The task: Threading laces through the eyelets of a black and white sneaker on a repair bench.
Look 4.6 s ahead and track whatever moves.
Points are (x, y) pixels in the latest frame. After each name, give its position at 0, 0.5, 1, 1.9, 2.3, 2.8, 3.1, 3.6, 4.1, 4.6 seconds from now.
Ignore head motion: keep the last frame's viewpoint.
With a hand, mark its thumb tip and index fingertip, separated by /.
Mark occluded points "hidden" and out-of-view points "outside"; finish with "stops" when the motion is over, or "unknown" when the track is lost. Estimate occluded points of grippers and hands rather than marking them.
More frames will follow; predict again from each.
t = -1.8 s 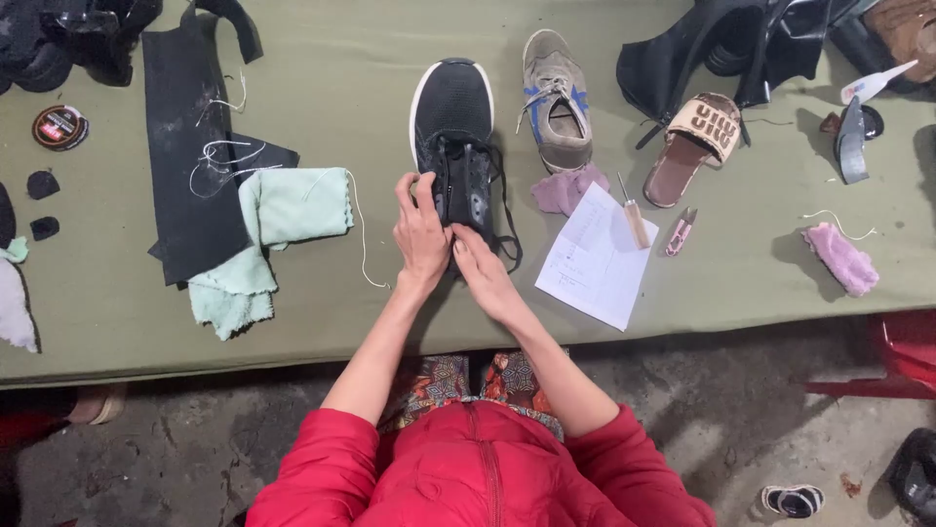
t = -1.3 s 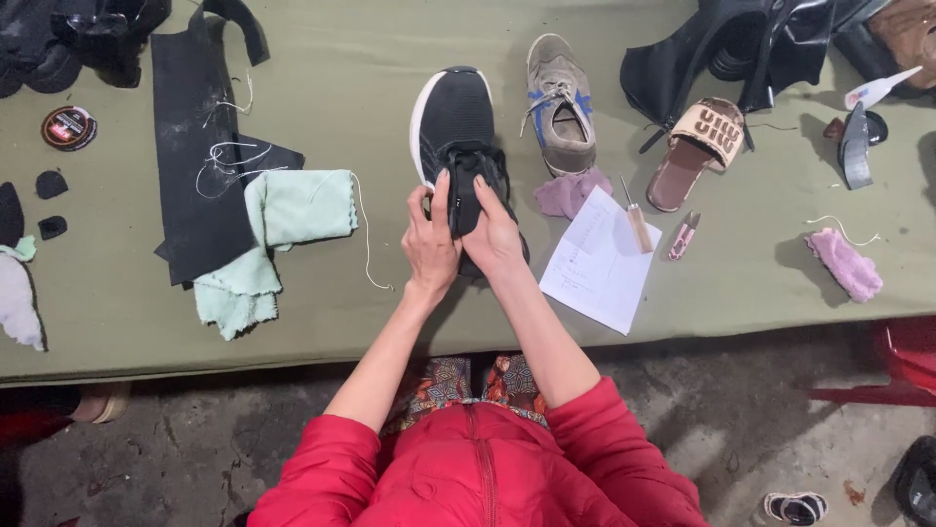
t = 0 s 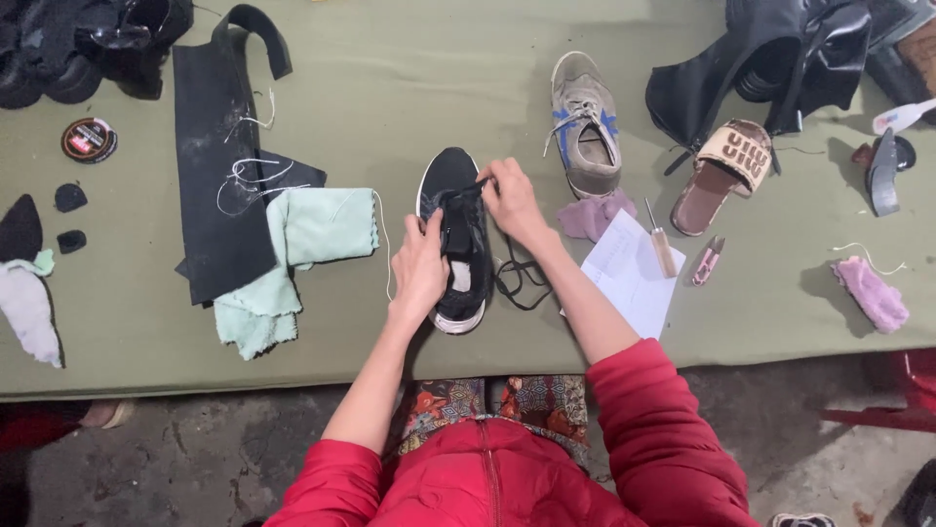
black shoelace: (490, 212) (465, 149) (467, 144) (475, 167) (494, 165) (434, 170) (452, 167) (462, 172) stops
left hand: (439, 262)/(437, 215) (436, 256)/(443, 214) (479, 190)/(477, 179) (476, 172)/(469, 158) (489, 146)/(471, 95) (326, 10)/outside (439, 177)/(449, 170) (471, 198)/(482, 186) (463, 182)/(471, 170) (460, 181)/(471, 177)
right hand: (489, 183)/(479, 179) (464, 121)/(445, 125) (446, 112)/(449, 98) (493, 190)/(483, 190) (464, 194)/(465, 174) (473, 189)/(454, 213) (487, 182)/(456, 194) (489, 168)/(482, 187) (484, 194)/(484, 184) (480, 181)/(476, 171)

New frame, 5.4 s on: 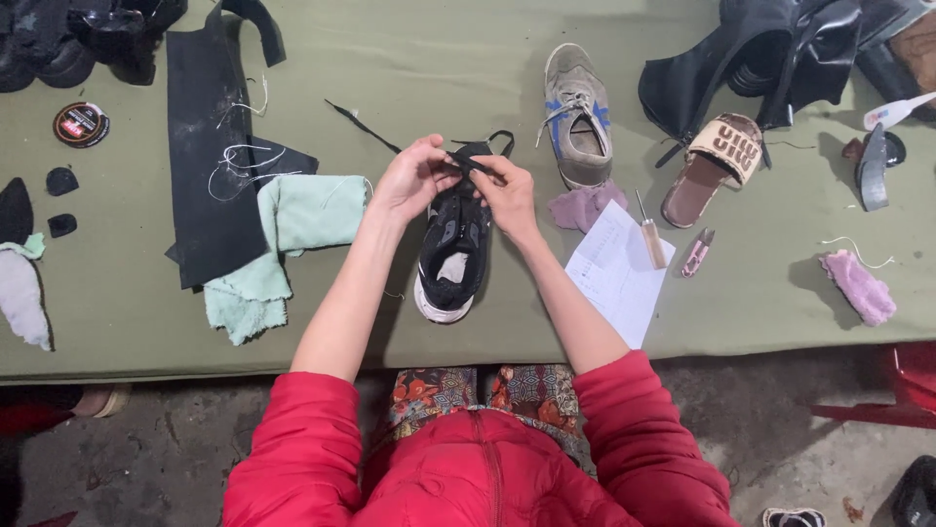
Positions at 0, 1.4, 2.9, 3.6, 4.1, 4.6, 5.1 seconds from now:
black shoelace: (456, 160) (405, 153) (418, 150) (414, 138) (427, 171) (394, 167) (454, 196)
left hand: (444, 154)/(443, 138) (333, 123)/(340, 117) (436, 165)/(444, 170) (431, 152)/(438, 154) (394, 171)/(402, 175) (408, 175)/(414, 177) (411, 174)/(405, 163)
right hand: (472, 172)/(470, 160) (474, 172)/(471, 163) (473, 171)/(463, 166) (480, 154)/(465, 156) (527, 179)/(511, 190) (472, 183)/(468, 189) (520, 176)/(510, 179)

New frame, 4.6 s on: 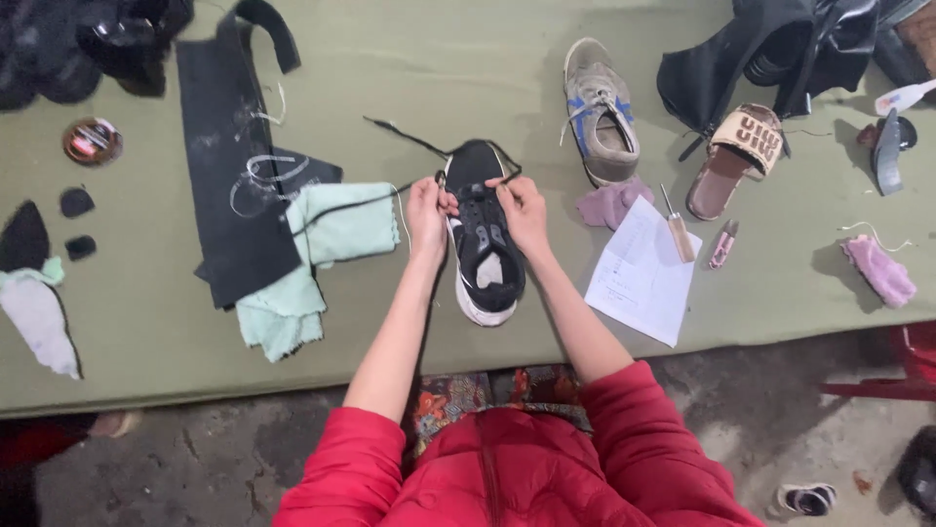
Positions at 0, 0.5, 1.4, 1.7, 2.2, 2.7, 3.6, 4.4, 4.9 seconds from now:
black and white sneaker: (481, 233) (481, 233) (504, 235) (525, 225) (529, 225) (526, 226) (512, 220) (493, 242) (498, 242)
black shoelace: (461, 187) (515, 212) (535, 204) (535, 204) (535, 204) (535, 204) (535, 204) (521, 217) (510, 207)
left hand: (430, 181)/(436, 182) (434, 180)/(428, 169) (457, 239)/(457, 222) (504, 266)/(504, 226) (519, 271)/(508, 232) (513, 266)/(499, 230) (483, 241)/(480, 219) (468, 200)/(461, 192) (486, 209)/(484, 202)
right hand: (498, 187)/(494, 193) (543, 177)/(534, 181) (526, 214)/(536, 187) (523, 211)/(526, 195) (534, 213)/(533, 198) (532, 213)/(531, 199) (526, 216)/(525, 188) (532, 205)/(530, 197) (505, 213)/(507, 201)

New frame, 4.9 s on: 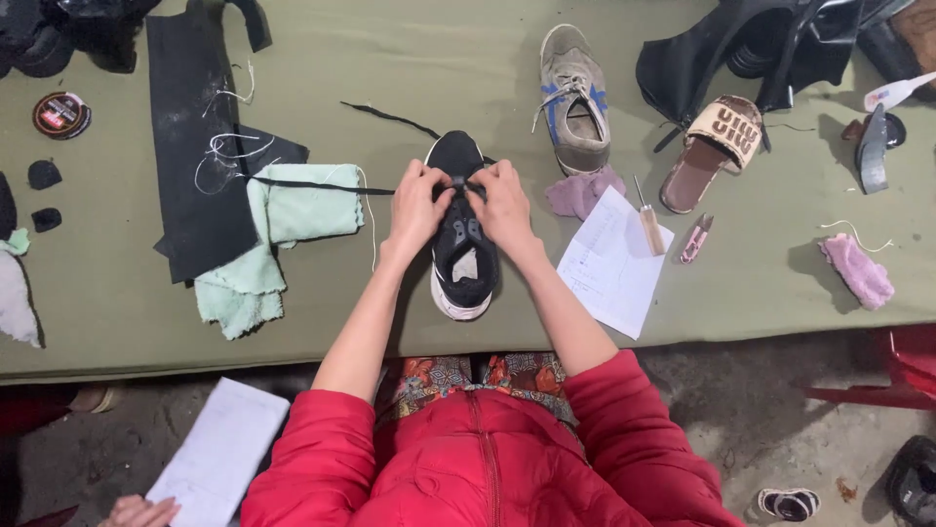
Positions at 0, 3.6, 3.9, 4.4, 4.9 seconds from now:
black and white sneaker: (461, 225) (437, 214) (428, 213) (421, 218) (414, 239)
black shoelace: (450, 183) (460, 158) stops
dark rubber sole piece: (872, 149) (872, 149) (872, 149) (872, 149) (884, 125)
round black tin: (892, 130) (892, 130) (892, 130) (892, 130) (905, 114)
left hand: (449, 192)/(448, 185) (410, 261)/(418, 232) (403, 259)/(410, 235) (404, 248)/(409, 237) (404, 254)/(406, 256)

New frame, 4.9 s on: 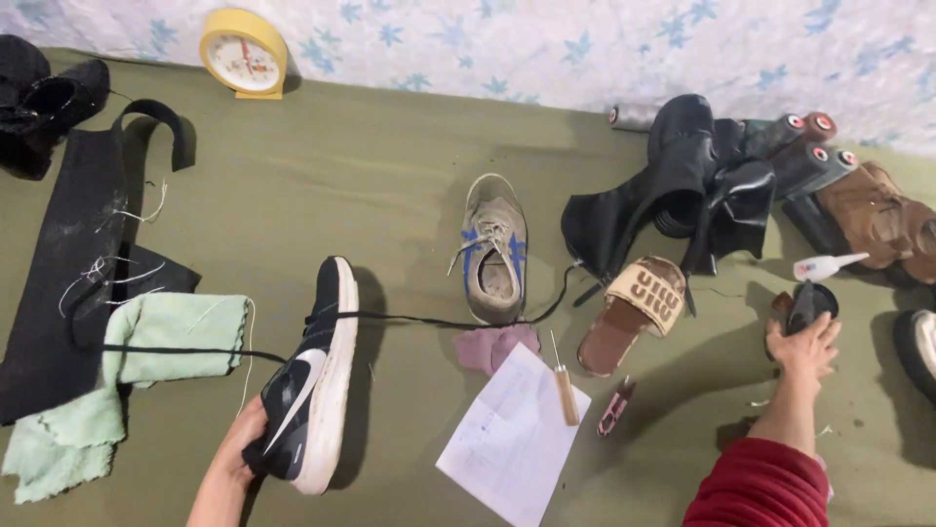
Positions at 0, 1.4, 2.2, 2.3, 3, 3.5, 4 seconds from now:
black and white sneaker: (310, 378) (330, 360) stops
dark rubber sole piece: (803, 310) (637, 385) (667, 413) stops
round black tin: (822, 303) hidden (623, 393) (618, 397) (638, 377) (628, 379) (628, 379)
pink thread snips: (614, 408) (614, 408) (614, 408) (614, 408) (614, 408) (591, 449) outside
left hand: (292, 397)/(295, 398) (298, 400)/(306, 380) (287, 414)/(300, 380) stops
right hand: (773, 323)/(828, 313) (637, 396)/(647, 374) (635, 399)/(654, 382) (597, 404)/(634, 386) (626, 383)/(667, 373) (602, 436)/(619, 419) (710, 422)/(740, 411)

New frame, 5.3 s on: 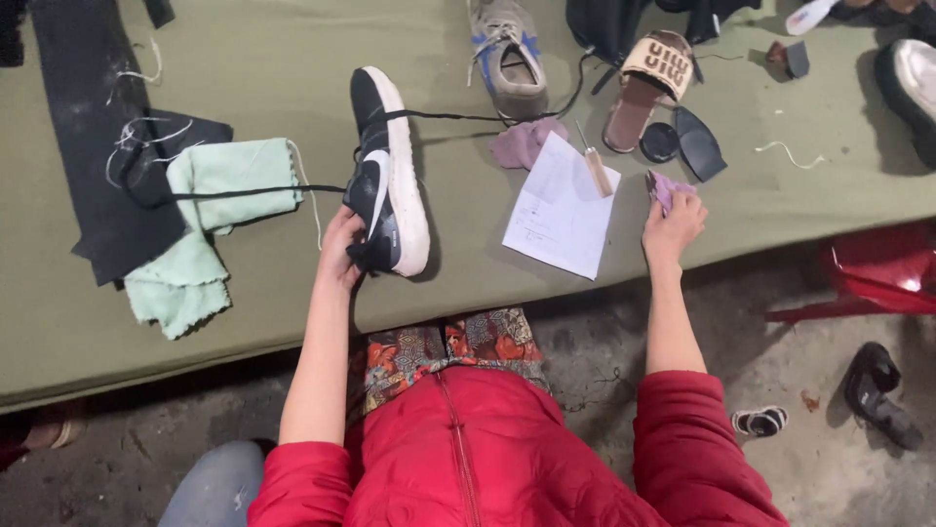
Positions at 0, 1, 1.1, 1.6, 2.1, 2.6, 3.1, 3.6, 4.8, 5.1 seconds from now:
black and white sneaker: (388, 174) (387, 179) (387, 178) (390, 177) (388, 177) (392, 181) (387, 180) (382, 177) (380, 185) (373, 198)
bright pink cloth: (671, 192) (674, 129) (667, 134) (685, 144) (682, 191) stops
dusty mauve cloth: (526, 143) (526, 143) (526, 143) (526, 143) (526, 143) (568, 127) (706, 138) (678, 123) (710, 195) (710, 195)
left hand: (366, 233)/(367, 196) (367, 232)/(367, 201) (368, 231)/(367, 201) (370, 231)/(370, 198) (368, 233)/(368, 201) (371, 239)/(371, 204) (366, 237)/(366, 203) (364, 232)/(363, 200) (357, 214)/(353, 203) (358, 224)/(362, 220)
right hand: (656, 198)/(670, 196) (678, 134)/(678, 130) (674, 137)/(677, 133) (704, 134)/(696, 135) (557, 149)/(566, 142) (596, 96)/(582, 93) (701, 134)/(715, 118) (677, 131)/(683, 121) (720, 140)/(733, 150) (767, 83)/(796, 56)

